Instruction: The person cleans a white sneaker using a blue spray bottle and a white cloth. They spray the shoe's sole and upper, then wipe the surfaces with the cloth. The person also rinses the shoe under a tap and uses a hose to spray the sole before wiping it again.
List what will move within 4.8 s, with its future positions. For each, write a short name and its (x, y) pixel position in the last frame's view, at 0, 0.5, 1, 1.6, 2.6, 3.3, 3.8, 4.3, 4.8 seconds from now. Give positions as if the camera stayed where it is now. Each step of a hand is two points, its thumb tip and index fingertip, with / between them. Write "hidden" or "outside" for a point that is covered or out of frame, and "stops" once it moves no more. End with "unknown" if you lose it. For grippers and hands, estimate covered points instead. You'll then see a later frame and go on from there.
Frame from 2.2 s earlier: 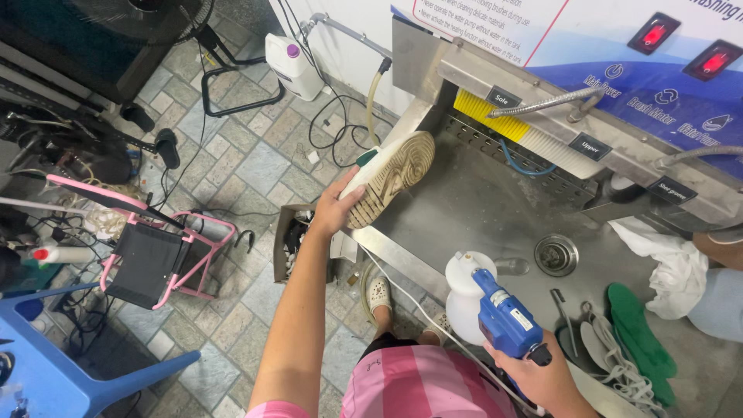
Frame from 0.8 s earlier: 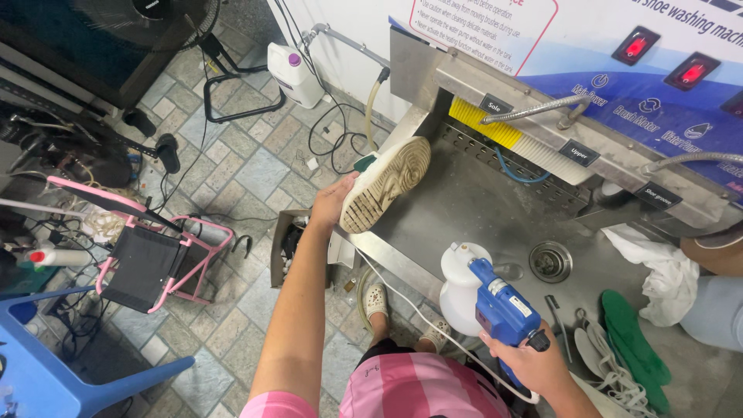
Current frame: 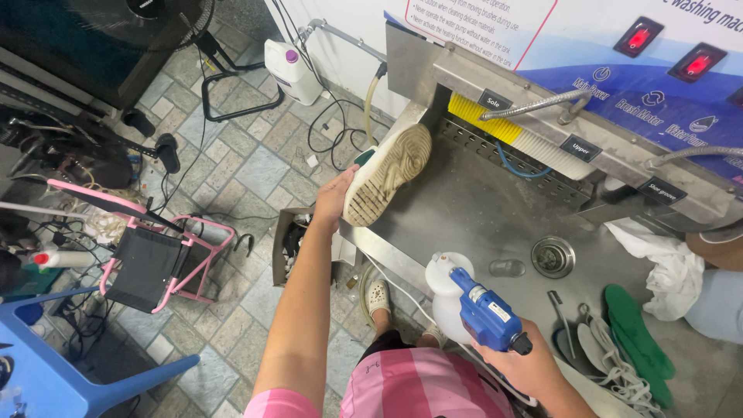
blue spray gun with white bottle: (481, 309) (482, 308) (478, 302) (467, 304) (461, 306) (458, 313) (456, 313) (465, 309) (471, 306)
right hand: (479, 343)/(473, 332) (478, 343)/(477, 331) (474, 337)/(479, 337) (465, 337)/(468, 328) (459, 340)/(458, 325) (455, 346)/(457, 322) (456, 345)/(456, 325) (461, 344)/(465, 338) (466, 342)/(472, 343)

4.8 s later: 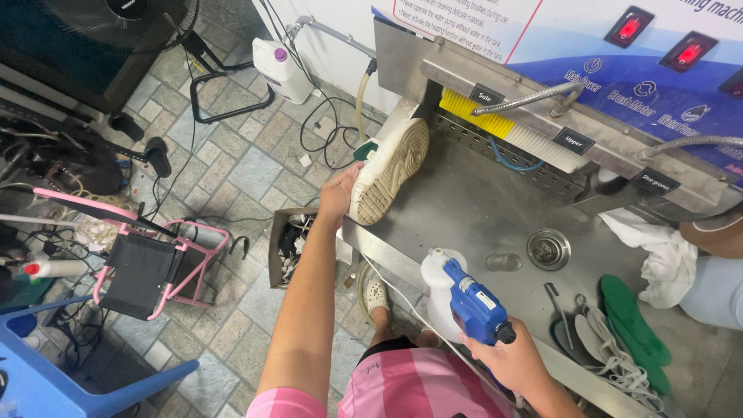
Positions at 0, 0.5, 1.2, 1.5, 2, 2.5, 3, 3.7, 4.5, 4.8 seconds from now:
blue spray gun with white bottle: (469, 303) (467, 297) (462, 296) (459, 297) (456, 299) (476, 286) (485, 284) (468, 290) (485, 280) (492, 271)
right hand: (465, 340)/(471, 340) (459, 334)/(466, 334) (456, 331)/(463, 333) (454, 332)/(457, 325) (451, 334)/(452, 326) (464, 322)/(472, 323) (472, 318)/(478, 314) (460, 326)/(468, 329) (474, 313)/(480, 315) (479, 304)/(485, 313)

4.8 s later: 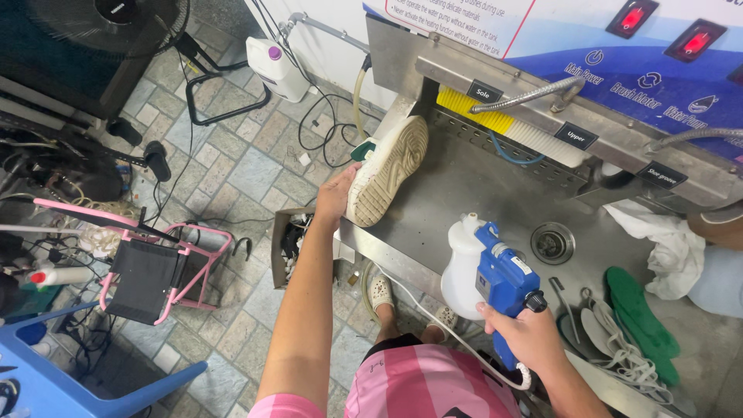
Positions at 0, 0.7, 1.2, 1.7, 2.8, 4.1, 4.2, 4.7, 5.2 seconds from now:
blue spray gun with white bottle: (495, 273) (495, 262) (471, 280) (484, 273) (481, 271) (471, 264) (472, 265) (474, 271) (467, 269)
right hand: (482, 307)/(489, 316) (480, 297)/(484, 303) (463, 319)/(469, 319) (471, 308)/(477, 306) (472, 306)/(477, 309) (461, 299)/(468, 304) (464, 300)/(470, 302) (465, 305)/(470, 304) (458, 305)/(463, 304)

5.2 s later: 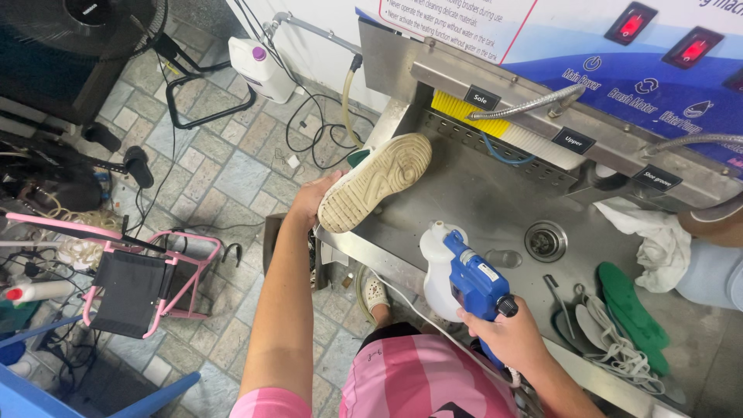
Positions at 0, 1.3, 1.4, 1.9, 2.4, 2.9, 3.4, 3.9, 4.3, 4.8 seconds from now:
white sneaker with green trim: (374, 182) (375, 183) (374, 182) (375, 183) (374, 182) (375, 183) (375, 184) (375, 184) (317, 187) (261, 239)
blue spray gun with white bottle: (469, 278) (495, 264) (498, 262) (491, 245) (449, 269) (417, 297) (411, 299) (416, 302) (470, 191) hidden
left hand: (337, 172)/(347, 175) (338, 172)/(347, 176) (337, 172)/(347, 177) (338, 172)/(348, 176) (337, 173)/(347, 175) (338, 174)/(347, 176) (338, 174)/(349, 176) (337, 174)/(349, 175) (278, 200)/(294, 190) (231, 256)/(243, 246)
right hand: (462, 314)/(466, 312) (483, 298)/(487, 292) (484, 294)/(488, 289) (477, 279)/(483, 273) (447, 308)/(455, 306) (425, 332)/(428, 316) (418, 337)/(420, 316) (424, 341)/(425, 322) (444, 243)/(445, 226) unknown

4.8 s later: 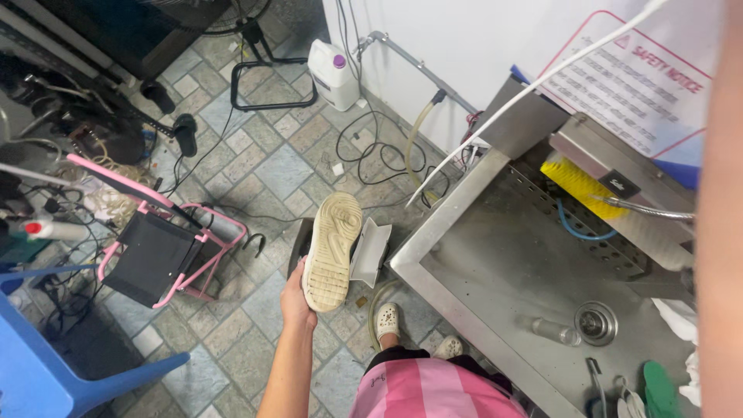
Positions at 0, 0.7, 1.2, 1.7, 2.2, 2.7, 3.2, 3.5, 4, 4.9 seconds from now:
white sneaker with green trim: (331, 252) (429, 246) (500, 276) (537, 326) (595, 380) (570, 358) (567, 362) (573, 375) (621, 388) (589, 379)
left hand: (300, 262)/(311, 254) (383, 239)/(400, 239) (454, 255)/(472, 260) (495, 298)/(518, 315) (577, 344)/(584, 359) (561, 331)/(558, 338) (560, 342)/(556, 342) (575, 360)/(566, 354) (597, 386)/(596, 358) (588, 362)/(588, 359)

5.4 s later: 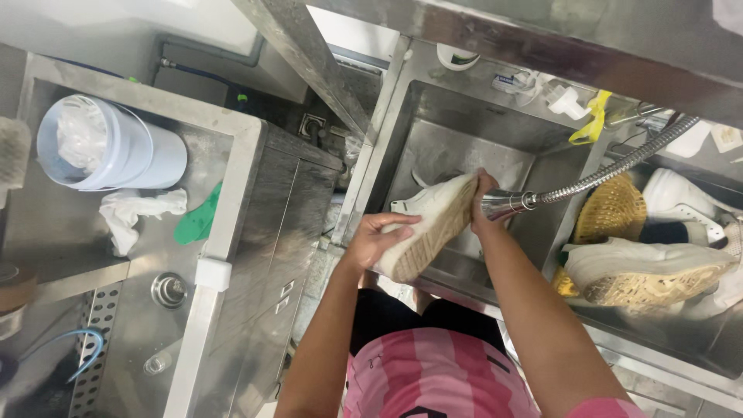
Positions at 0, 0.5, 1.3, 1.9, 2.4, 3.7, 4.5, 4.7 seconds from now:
white sneaker with green trim: (427, 226) (450, 204) (437, 203) (447, 209) (466, 211) (587, 297) (580, 296) (584, 287)
white sneaker with dirty tan sole: (648, 273) (648, 273) (648, 273) (648, 273) (648, 273) (648, 273) (567, 260) (661, 274)
left hand: (411, 233)/(417, 220) (442, 223)/(436, 208) (402, 203)/(400, 202) (409, 205)/(436, 203) (451, 210)/(457, 200) (519, 94)/(520, 96) (483, 205)/(487, 193) (503, 271)/(508, 213)
right hand: (481, 170)/(464, 173) (465, 191)/(448, 189) (484, 173)/(479, 169) (472, 217)/(454, 215) (441, 234)/(464, 221) (531, 283)/(547, 300) (511, 270)/(515, 260) (545, 285)/(545, 276)

